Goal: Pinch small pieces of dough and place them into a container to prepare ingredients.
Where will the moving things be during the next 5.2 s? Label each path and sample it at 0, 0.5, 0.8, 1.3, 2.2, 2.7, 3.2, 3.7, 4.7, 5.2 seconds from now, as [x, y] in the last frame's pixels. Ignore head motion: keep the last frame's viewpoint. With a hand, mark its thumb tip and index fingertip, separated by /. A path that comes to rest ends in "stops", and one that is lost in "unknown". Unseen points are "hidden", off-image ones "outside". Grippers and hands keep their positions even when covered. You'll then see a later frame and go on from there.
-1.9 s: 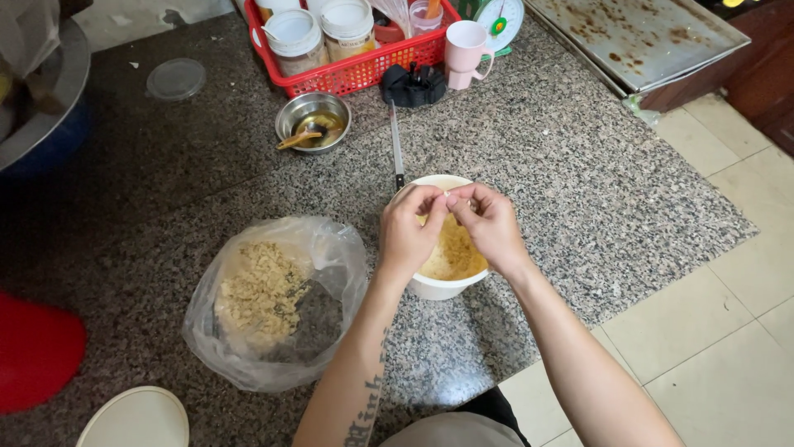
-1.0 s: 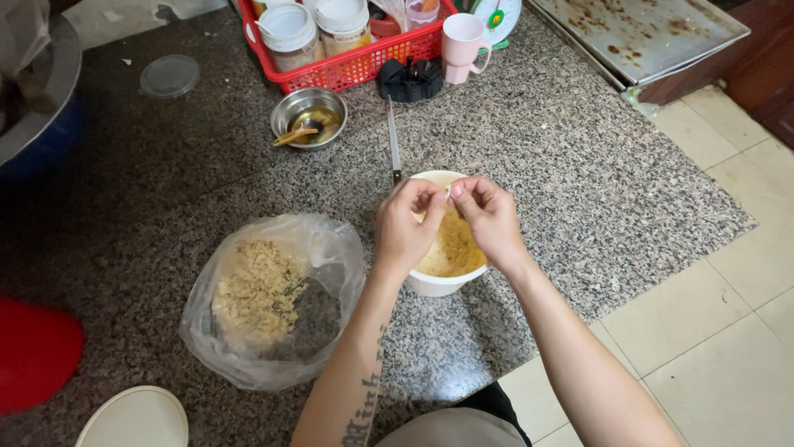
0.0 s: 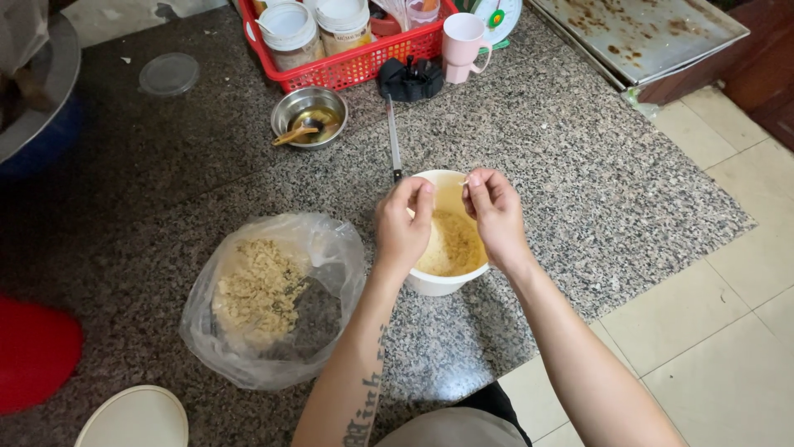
small piece of pale dough: [466, 181] [474, 194] [463, 198] [446, 193] [442, 190] [443, 191] [444, 192] [446, 191] [455, 193] [452, 198]
left hand: [428, 188]/[431, 190] [428, 190]/[430, 198] [445, 204]/[446, 187] [437, 194]/[438, 193] [426, 187]/[428, 188] [425, 187]/[427, 189] [433, 188]/[434, 191] [447, 198]/[444, 199] [439, 194]/[436, 193] [422, 185]/[425, 187]
right hand: [473, 175]/[465, 182] [455, 189]/[459, 181] [489, 167]/[460, 164] [456, 188]/[445, 179] [456, 191]/[452, 180] [458, 186]/[454, 191] [451, 191]/[450, 192] [447, 190]/[442, 187] [463, 183]/[459, 192] [466, 181]/[458, 188]

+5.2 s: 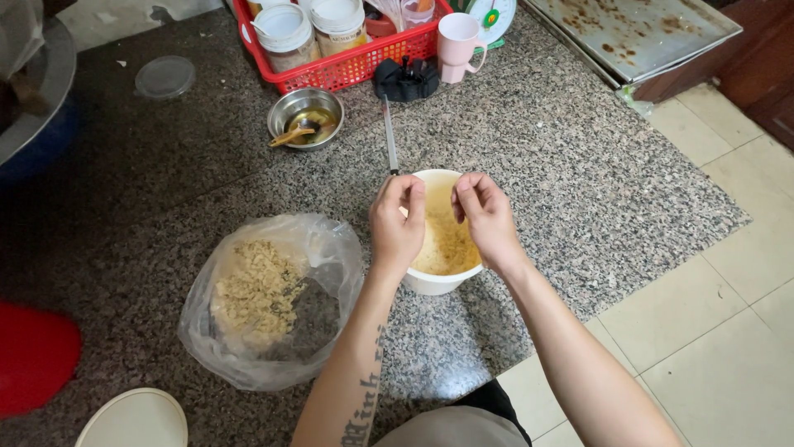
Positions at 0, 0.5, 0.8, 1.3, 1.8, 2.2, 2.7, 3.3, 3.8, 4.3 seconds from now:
small piece of pale dough: [449, 198] [447, 203] [447, 190] [469, 198] [471, 206] [463, 201] [453, 195] stops
left hand: [419, 186]/[422, 187] [404, 185]/[409, 187] [449, 203]/[444, 205] [426, 190]/[423, 199] [471, 213]/[465, 204] [461, 192]/[457, 195] [455, 199]/[450, 203] [440, 199]/[436, 200] [427, 190]/[428, 189] [432, 193]/[434, 194]
right hand: [463, 181]/[455, 188] [452, 189]/[445, 197] [451, 187]/[446, 196] [441, 202]/[455, 189] [500, 156]/[458, 159] [464, 185]/[449, 185] [460, 194]/[452, 187] [460, 190]/[455, 194] [462, 185]/[456, 192] [465, 189]/[456, 199]

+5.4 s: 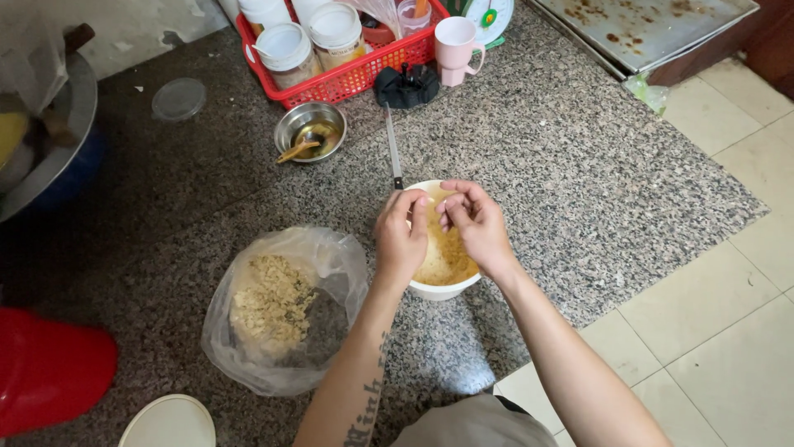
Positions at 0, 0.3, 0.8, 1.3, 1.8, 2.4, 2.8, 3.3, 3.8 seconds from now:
small piece of pale dough: [437, 203] [436, 204] [434, 204] [436, 204] [435, 203] [436, 203] [456, 204] [453, 207] [435, 202]
left hand: [422, 201]/[426, 200] [429, 204]/[431, 204] [426, 201]/[431, 201] [433, 206]/[431, 211] [427, 203]/[428, 205] [434, 207]/[431, 213] [418, 202]/[419, 212] [440, 211]/[443, 208] [431, 205]/[433, 202]
right hand: [451, 200]/[444, 182] [442, 207]/[441, 209] [441, 209]/[436, 209] [441, 207]/[439, 209] [440, 207]/[438, 206] [441, 204]/[439, 210] [449, 208]/[447, 194] [452, 212]/[456, 167] [439, 207]/[436, 209]

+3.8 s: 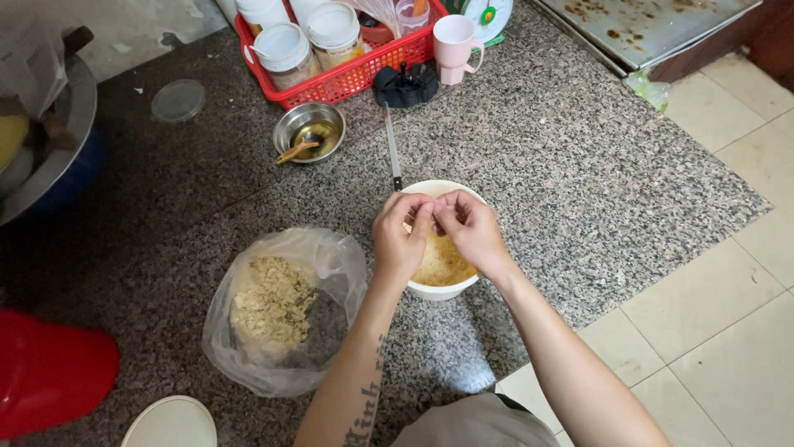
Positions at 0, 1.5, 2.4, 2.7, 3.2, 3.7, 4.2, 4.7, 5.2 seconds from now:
clump of shredded pale dough: hidden hidden [293, 337] [298, 332] [279, 332] [323, 295] [367, 257] [411, 219] [408, 220]
small lump of pale dough: hidden hidden hidden [304, 316] [316, 289] [449, 223] [453, 221] [457, 205] hidden
left hand: [429, 204]/[431, 201] [251, 312]/[256, 302] [291, 339]/[285, 332] [294, 348]/[290, 333] [280, 334]/[273, 316] [392, 237]/[397, 218] [429, 214]/[429, 215] [426, 198]/[425, 202] [421, 197]/[422, 200]
right hand: [437, 206]/[434, 207] [410, 242]/[412, 218] [312, 349]/[307, 321] [304, 319]/[300, 311] [313, 275]/[306, 285] [450, 201]/[434, 201] [449, 205]/[436, 199] [444, 194]/[436, 201] [443, 193]/[436, 205]

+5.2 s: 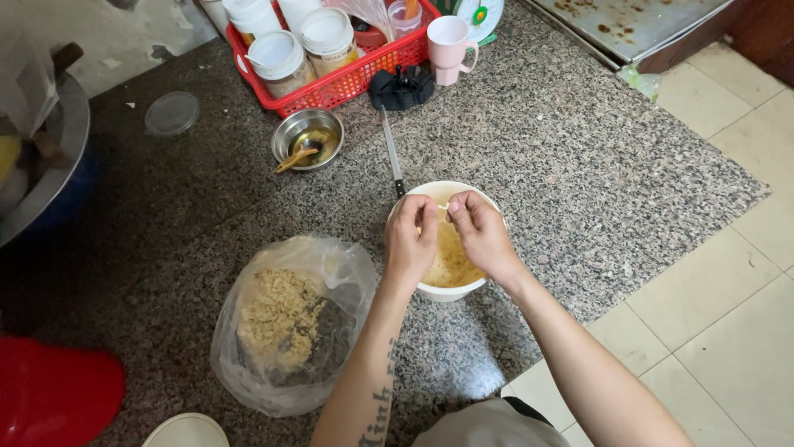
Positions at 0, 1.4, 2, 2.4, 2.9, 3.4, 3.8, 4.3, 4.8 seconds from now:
small lump of pale dough: hidden [451, 205] [460, 212] [466, 216] [477, 210] [468, 216] [479, 210] [470, 216] [470, 217]
right hand: [453, 201]/[446, 214] [454, 203]/[448, 211] [444, 212]/[442, 216] [446, 215]/[445, 212] [457, 200]/[454, 202] [446, 212]/[446, 209] [464, 200]/[457, 202] [448, 207]/[448, 208] [471, 194]/[461, 202]

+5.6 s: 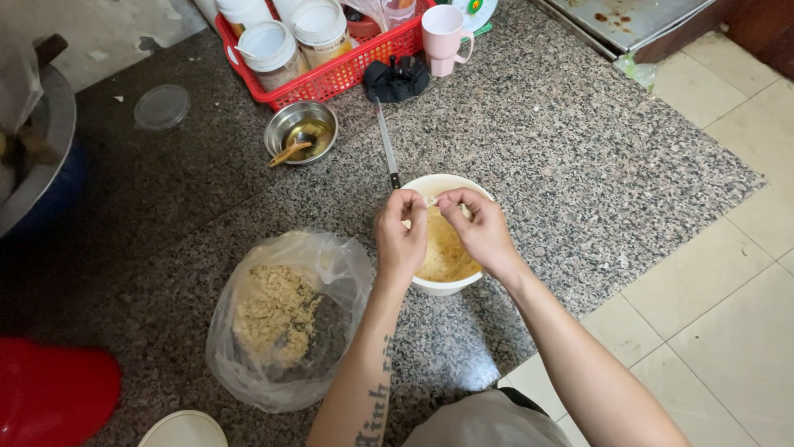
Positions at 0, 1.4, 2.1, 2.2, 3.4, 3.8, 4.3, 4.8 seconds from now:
small lump of pale dough: [465, 211] [466, 209] [446, 202] [446, 202] [445, 200] [437, 200] [442, 200] [448, 201]
left hand: [419, 203]/[422, 206] [417, 197]/[420, 212] [436, 205]/[438, 201] [433, 202]/[436, 197] [437, 205]/[438, 202] [424, 199]/[427, 199] [429, 200]/[431, 202] [437, 205]/[438, 206]
right hand: [440, 205]/[437, 206] [440, 203]/[448, 198] [449, 200]/[435, 189] [450, 199]/[437, 188] [449, 193]/[444, 202] [444, 198]/[438, 201] [451, 201]/[445, 205] [458, 193]/[454, 203]

